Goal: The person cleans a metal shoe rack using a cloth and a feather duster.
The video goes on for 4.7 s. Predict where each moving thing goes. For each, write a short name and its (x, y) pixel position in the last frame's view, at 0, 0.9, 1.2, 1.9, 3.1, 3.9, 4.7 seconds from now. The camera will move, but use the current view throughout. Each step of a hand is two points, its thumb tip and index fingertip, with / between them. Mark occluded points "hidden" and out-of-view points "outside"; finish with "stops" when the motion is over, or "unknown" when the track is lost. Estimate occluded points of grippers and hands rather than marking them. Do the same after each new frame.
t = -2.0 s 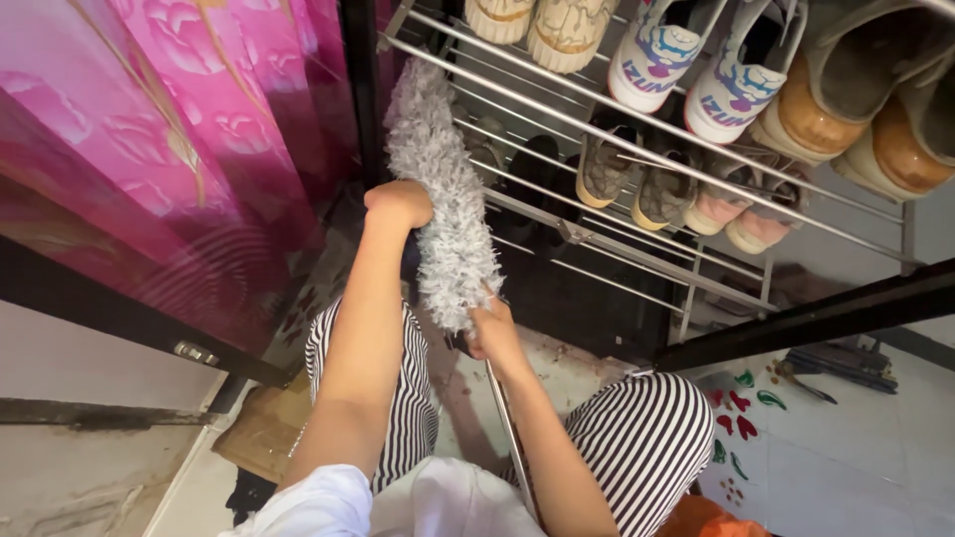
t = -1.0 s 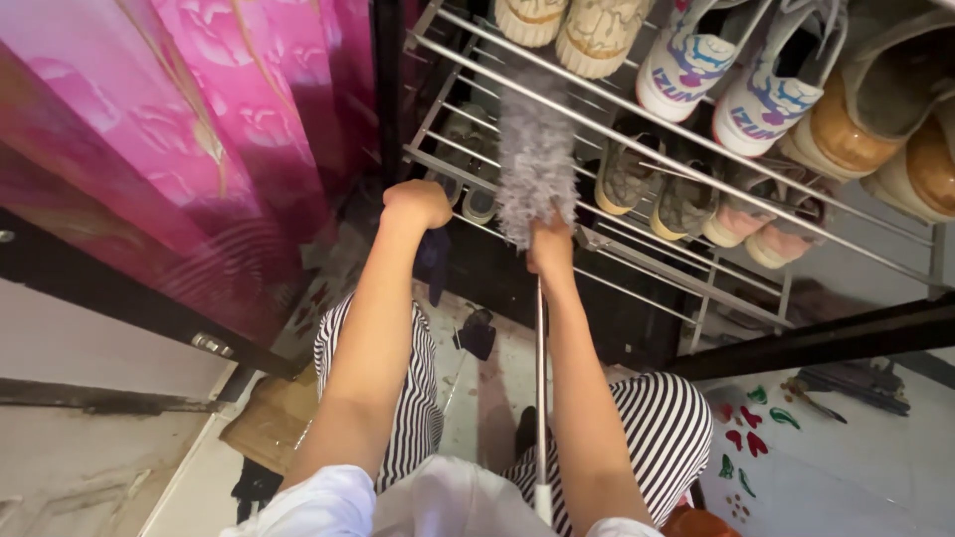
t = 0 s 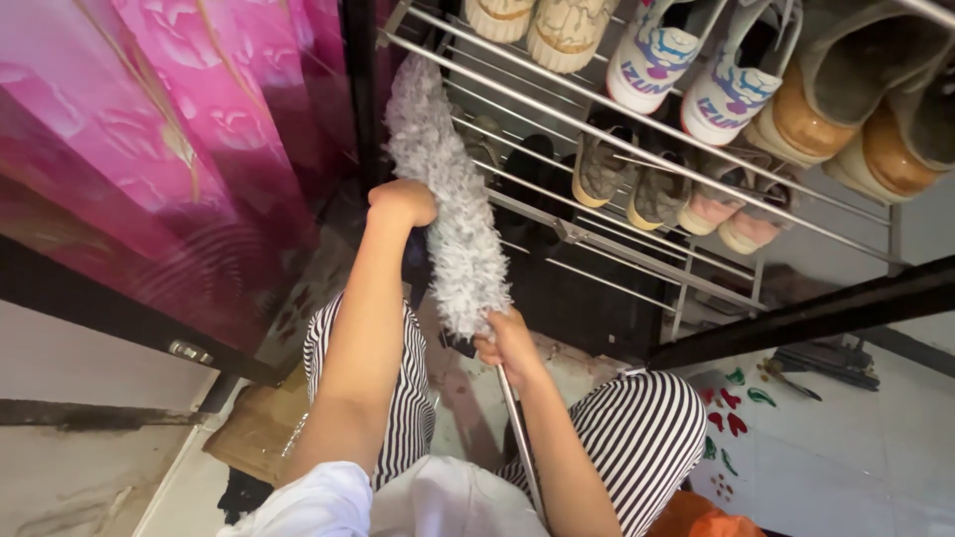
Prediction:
grey fluffy duster with metal handle: (457, 221) (466, 201) (506, 181) (488, 160) (527, 222) (542, 186) (454, 183)
left hand: (422, 208)/(421, 204) (419, 204)/(417, 202) (420, 208)/(414, 205) (423, 210)/(417, 208) (425, 209)/(422, 200) (418, 208)/(426, 172) (418, 210)/(419, 202)
right hand: (485, 311)/(480, 311) (490, 281)/(486, 269) (523, 260)/(521, 245) (502, 224)/(512, 194) (540, 313)/(545, 283) (542, 255)/(552, 225) (473, 256)/(477, 227)

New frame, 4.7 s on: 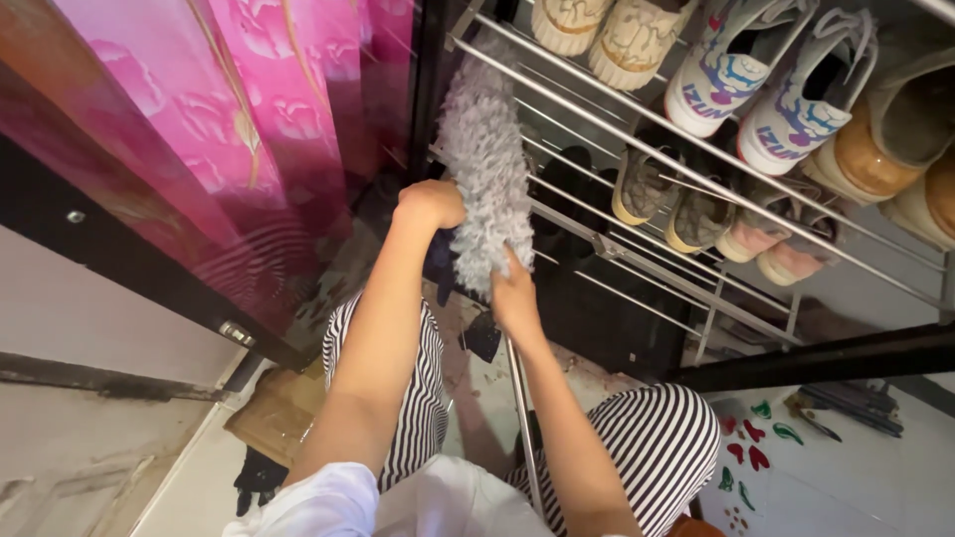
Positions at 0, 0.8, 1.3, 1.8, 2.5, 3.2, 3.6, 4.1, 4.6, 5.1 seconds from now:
grey fluffy duster with metal handle: (488, 188) (560, 189) (487, 194) (537, 168) (522, 171) (494, 216) (564, 237) (515, 210) (560, 186) (503, 164)
left hand: (449, 211)/(450, 204) (454, 215)/(451, 208) (457, 219)/(457, 212) (460, 217)/(458, 206) (455, 215)/(456, 194) (458, 218)/(456, 213) (459, 212)/(454, 178) (457, 210)/(455, 180) (449, 211)/(448, 175) (446, 212)/(444, 168)
right hand: (500, 262)/(507, 232) (564, 252)/(560, 240) (507, 283)/(506, 253) (542, 227)/(542, 218) (530, 237)/(535, 211) (514, 311)/(514, 278) (564, 324)/(567, 297) (530, 298)/(526, 275) (556, 245)/(566, 219) (508, 231)/(510, 204)

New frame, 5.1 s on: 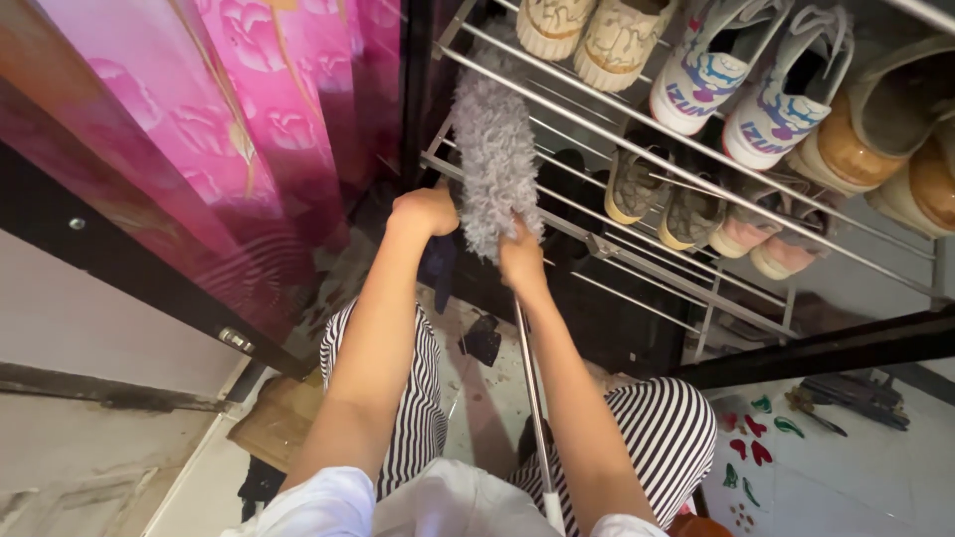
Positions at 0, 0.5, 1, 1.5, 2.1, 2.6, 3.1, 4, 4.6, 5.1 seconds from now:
grey fluffy duster with metal handle: (497, 167) (480, 200) (558, 200) (518, 171) (479, 189) (499, 213) (584, 203) (487, 180) (476, 221) (578, 200)
left hand: (442, 217)/(439, 173) (444, 218)/(443, 213) (447, 216)/(444, 189) (449, 218)/(443, 191) (442, 218)/(442, 215) stops
right hand: (504, 234)/(505, 207) (494, 283)/(499, 254) (558, 271)/(570, 240) (521, 241)/(530, 207) (482, 284)/(489, 247) (514, 302)/(523, 266) (576, 270)/(588, 241) (494, 257)/(503, 225) (498, 316)/(503, 279) (567, 259)/(583, 232)

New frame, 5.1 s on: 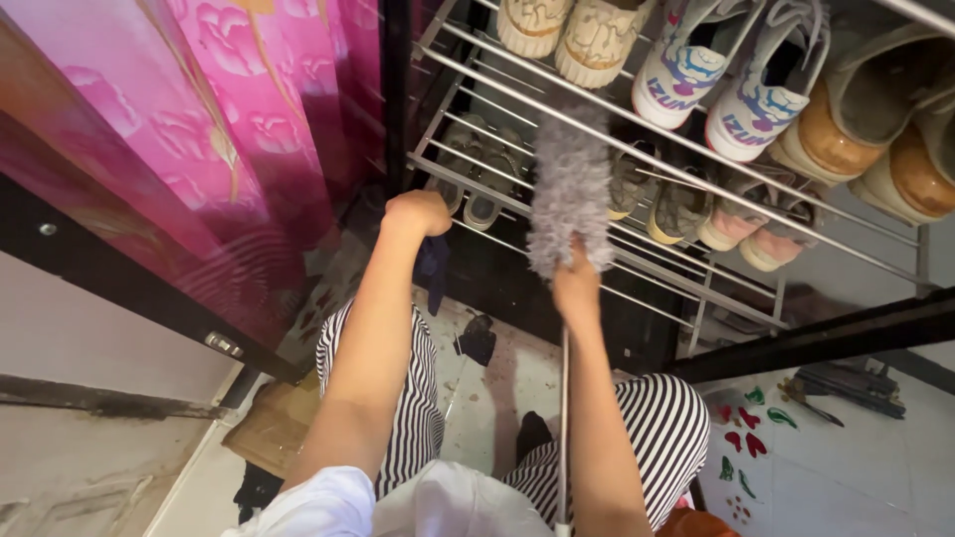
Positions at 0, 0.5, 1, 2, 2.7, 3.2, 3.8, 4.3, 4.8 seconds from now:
grey fluffy duster with metal handle: (570, 197) (494, 164) (469, 190) (479, 222) (563, 192) (489, 160) (473, 189) (474, 217) (558, 237)
left hand: (436, 219)/(435, 211) (437, 218)/(432, 201) (435, 220)/(434, 215) (424, 214)/(422, 196) (435, 213)/(433, 166) (434, 217)/(433, 167) (437, 216)/(431, 176) (434, 221)/(432, 217) (437, 222)/(434, 216)
right hand: (561, 256)/(577, 229) (499, 238)/(506, 205) (478, 277)/(485, 242) (505, 311)/(512, 275) (555, 252)/(568, 227) (493, 222)/(500, 193) (481, 272)/(486, 237) (492, 314)/(496, 276) (556, 330)/(570, 298)

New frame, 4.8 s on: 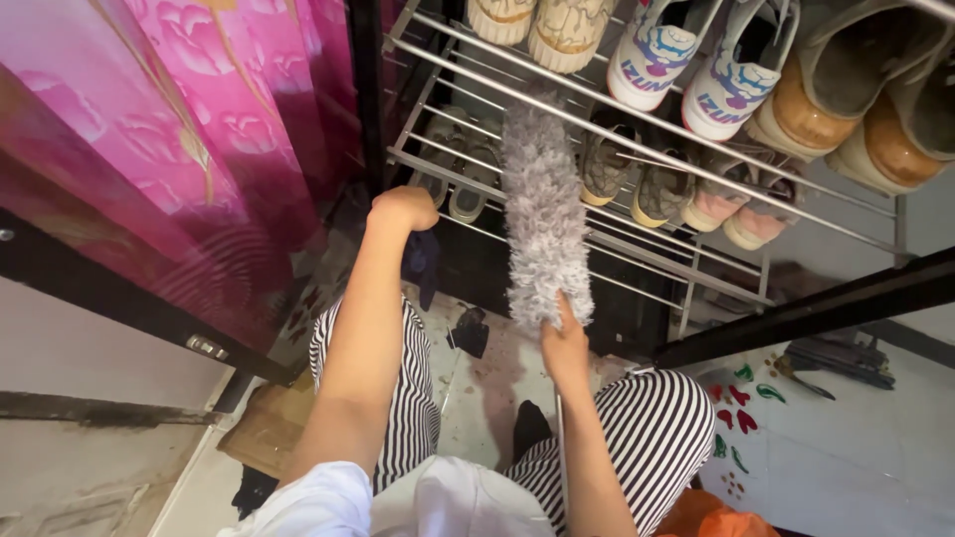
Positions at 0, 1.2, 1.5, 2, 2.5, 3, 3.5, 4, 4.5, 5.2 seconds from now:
grey fluffy duster with metal handle: (545, 227) (560, 204) (536, 183) (469, 161) (451, 193) (526, 225) (471, 212) (490, 217) (515, 234) (512, 191)
left hand: (423, 216)/(420, 210) (430, 213)/(427, 185) (426, 210)/(423, 180) (424, 211)/(420, 194) (419, 211)/(419, 207) (423, 214)/(421, 210) (418, 213)/(418, 208) (427, 215)/(425, 210) (431, 214)/(427, 185) (414, 211)/(410, 205)
right hand: (547, 320)/(559, 288) (564, 269)/(566, 244) (538, 245)/(547, 219) (481, 230)/(485, 203) (463, 278)/(467, 244) (536, 319)/(543, 283) (488, 303)/(494, 269) (507, 308)/(511, 274) (526, 327)/(532, 294) (533, 271)/(536, 247)

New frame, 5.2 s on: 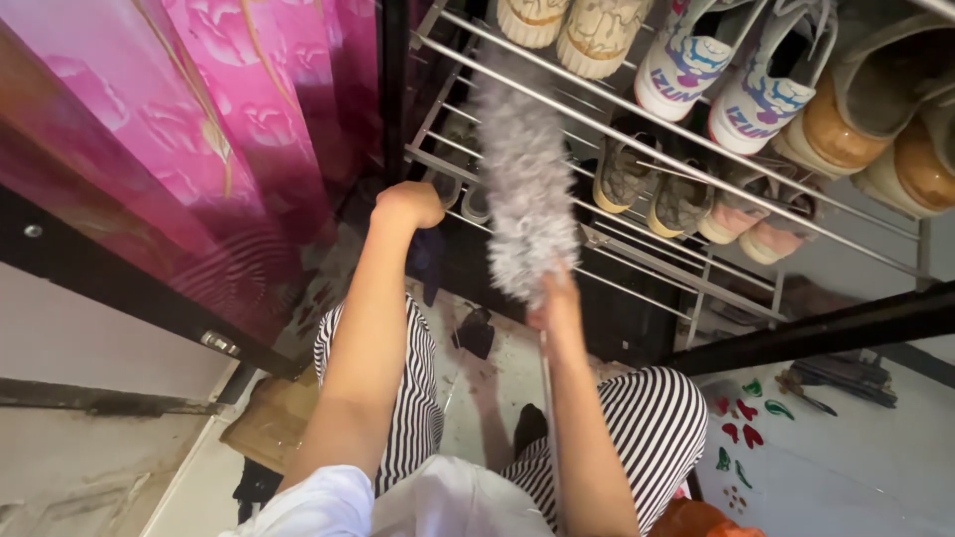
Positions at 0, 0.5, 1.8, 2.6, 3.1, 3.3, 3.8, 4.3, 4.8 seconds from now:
grey fluffy duster with metal handle: (528, 197) (554, 180) (561, 190) (522, 185) (581, 192) (562, 180) (488, 173) (486, 209) (529, 226)
dark navy cloth: (424, 258) (430, 258) (445, 264) (444, 263) (445, 262) (440, 261) (432, 263) (439, 264) (431, 262)
left hand: (429, 211)/(425, 205) (433, 213)/(430, 206) (455, 217)/(457, 167) (453, 216)/(456, 170) (454, 215)/(454, 168) (446, 214)/(449, 168) (437, 214)/(441, 168) (449, 211)/(452, 193) (437, 212)/(430, 173)
right hand: (545, 277)/(550, 254) (545, 238)/(552, 213) (617, 265)/(607, 230) (556, 259)/(552, 229) (584, 248)/(592, 221) (560, 237)/(570, 210) (496, 241)/(496, 218) (505, 298)/(506, 265) (539, 313)/(541, 278)

